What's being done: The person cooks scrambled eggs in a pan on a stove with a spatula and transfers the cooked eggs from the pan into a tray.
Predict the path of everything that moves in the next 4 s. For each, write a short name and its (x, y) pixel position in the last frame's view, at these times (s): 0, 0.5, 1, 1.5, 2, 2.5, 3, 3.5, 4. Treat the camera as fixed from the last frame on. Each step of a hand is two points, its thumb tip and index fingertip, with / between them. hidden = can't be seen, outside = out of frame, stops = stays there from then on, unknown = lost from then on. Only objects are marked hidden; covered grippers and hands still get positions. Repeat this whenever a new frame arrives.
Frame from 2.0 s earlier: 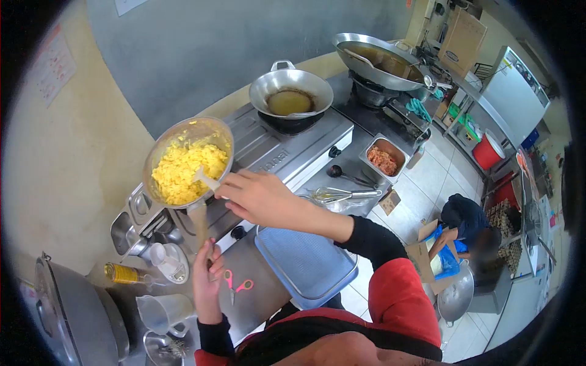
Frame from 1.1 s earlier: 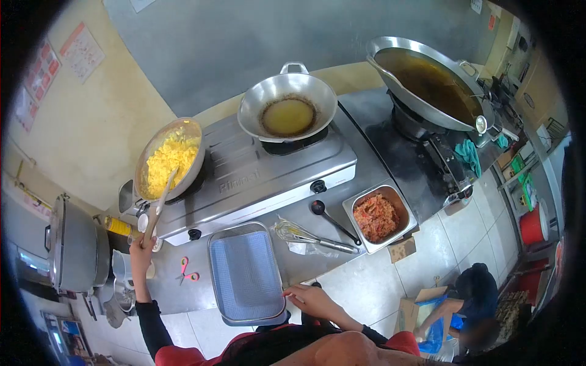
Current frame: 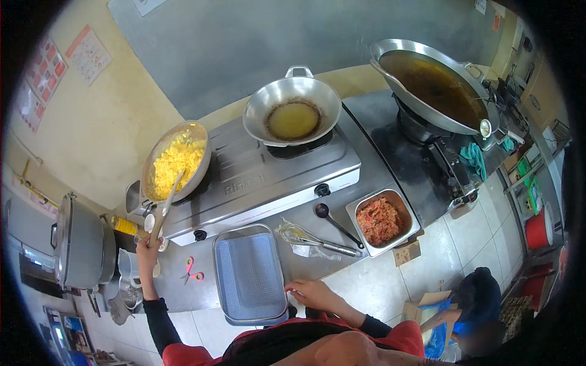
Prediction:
frying pan with wooden handle: (177, 163) (175, 165) (174, 166) (171, 167) (147, 179) (129, 192) (128, 189) (130, 184) (132, 183)
white spatula: (173, 192) (173, 192) (173, 192) (173, 192) (173, 192) (167, 166) (169, 142) (162, 185) (175, 148)
scrambled eggs: (178, 165) (176, 168) (174, 169) (171, 170) (147, 184) (129, 195) (126, 192) (129, 187) (130, 184)
black measuring spoon: (338, 225) (338, 225) (331, 227) (326, 230) stops
left hand: (160, 239)/(154, 238) (160, 240)/(154, 237) (160, 239)/(152, 235) (163, 240)/(160, 242) (152, 243)/(159, 237) stops
right hand: (293, 293)/(287, 288) (320, 253)/(321, 243) (337, 243)/(340, 231) (324, 248)/(328, 235) (154, 235)/(146, 220) (163, 167)/(168, 164) (162, 144)/(167, 139) (151, 183)/(154, 182) (171, 157)/(174, 154)

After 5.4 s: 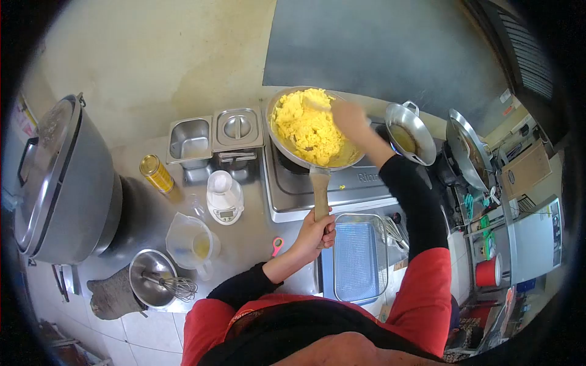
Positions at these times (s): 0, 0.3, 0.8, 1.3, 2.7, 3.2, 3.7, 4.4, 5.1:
white spatula: (332, 110) (347, 140) (361, 125) (357, 102) (346, 111) (345, 127) (339, 98) (349, 113) (337, 118)
right hand: (339, 117)/(341, 117) (359, 136)/(362, 137) (376, 122)/(379, 119) (366, 100)/(369, 101) (354, 110)/(356, 110) (363, 123)/(365, 123) (338, 102)/(336, 101) (357, 111)/(362, 111) (351, 122)/(357, 124)

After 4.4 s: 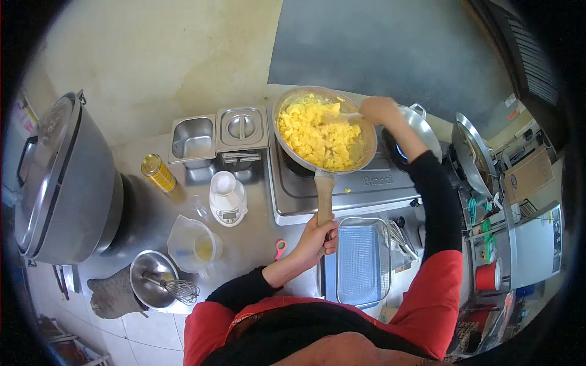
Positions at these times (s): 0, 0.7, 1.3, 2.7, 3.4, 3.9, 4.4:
white spatula: (357, 115) (345, 121) (353, 108) (355, 126) (377, 160) (361, 138) (361, 104)
right hand: (366, 114)/(370, 114) (360, 126)/(366, 128) (358, 106)/(360, 106) (354, 126)/(357, 127) (379, 160)/(385, 159) (373, 131)/(376, 131) (366, 102)/(371, 105)

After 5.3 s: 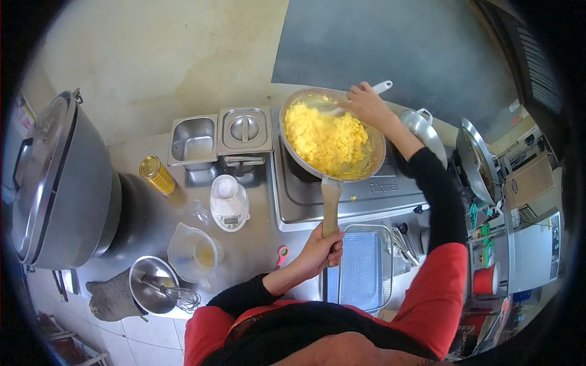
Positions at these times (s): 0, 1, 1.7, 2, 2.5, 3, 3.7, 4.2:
white spatula: (354, 100) (368, 167) (377, 133) (380, 119) (352, 166) (381, 160) (359, 129) (335, 114)
right hand: (352, 106)/(345, 106) (368, 169)/(369, 169) (373, 136)/(375, 135) (374, 114)/(375, 113) (347, 173)/(348, 172) (378, 163)/(380, 161) (358, 132)/(359, 132) (334, 115)/(334, 115)

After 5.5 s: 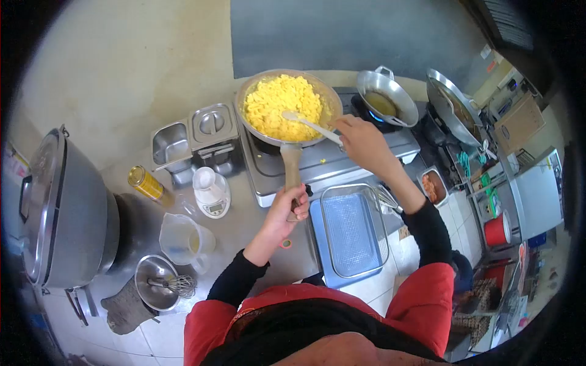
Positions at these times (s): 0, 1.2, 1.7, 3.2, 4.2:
frying pan with wooden handle: (288, 109) (316, 111) (316, 111) (296, 112) (296, 108)
white spatula: (318, 128) (319, 130) (319, 130) (329, 123) (337, 119)
scrambled eggs: (282, 108) (317, 108) (317, 108) (293, 111) (293, 110)
left hand: (303, 186)/(302, 189) (326, 197)/(312, 203) (325, 290)/(321, 292) (293, 222)/(294, 209) (307, 188)/(311, 184)
right hand: (346, 138)/(334, 124) (411, 172)/(410, 171) (402, 166)/(401, 166) (343, 131)/(341, 119) (358, 147)/(360, 139)

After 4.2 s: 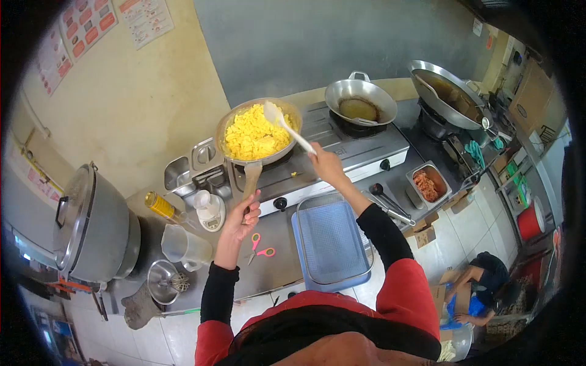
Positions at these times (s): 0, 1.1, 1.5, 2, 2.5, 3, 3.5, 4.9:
frying pan with wooden handle: (259, 132) (288, 192) (317, 258) (311, 260) (317, 255) (314, 259) (322, 261) (316, 257)
white spatula: (293, 134) (237, 237) (274, 278) (285, 281) (346, 285) (347, 273) (324, 240) (346, 257)
scrambled eggs: (257, 134) (285, 194) (316, 257) (312, 262) (315, 252) (319, 256) (333, 263) (335, 257)
left hand: (251, 196)/(258, 192) (243, 314)/(233, 285) (255, 345)/(256, 320) (234, 321)/(235, 306) (199, 284)/(222, 288) (206, 281)/(230, 287) (215, 296)/(243, 300) (343, 219)/(340, 243)
right hand: (311, 155)/(314, 147) (243, 286)/(236, 288) (259, 319)/(261, 325) (305, 309)/(288, 318) (367, 292)/(360, 285) (374, 275)/(366, 274) (338, 246)/(338, 247) (363, 260)/(362, 259)

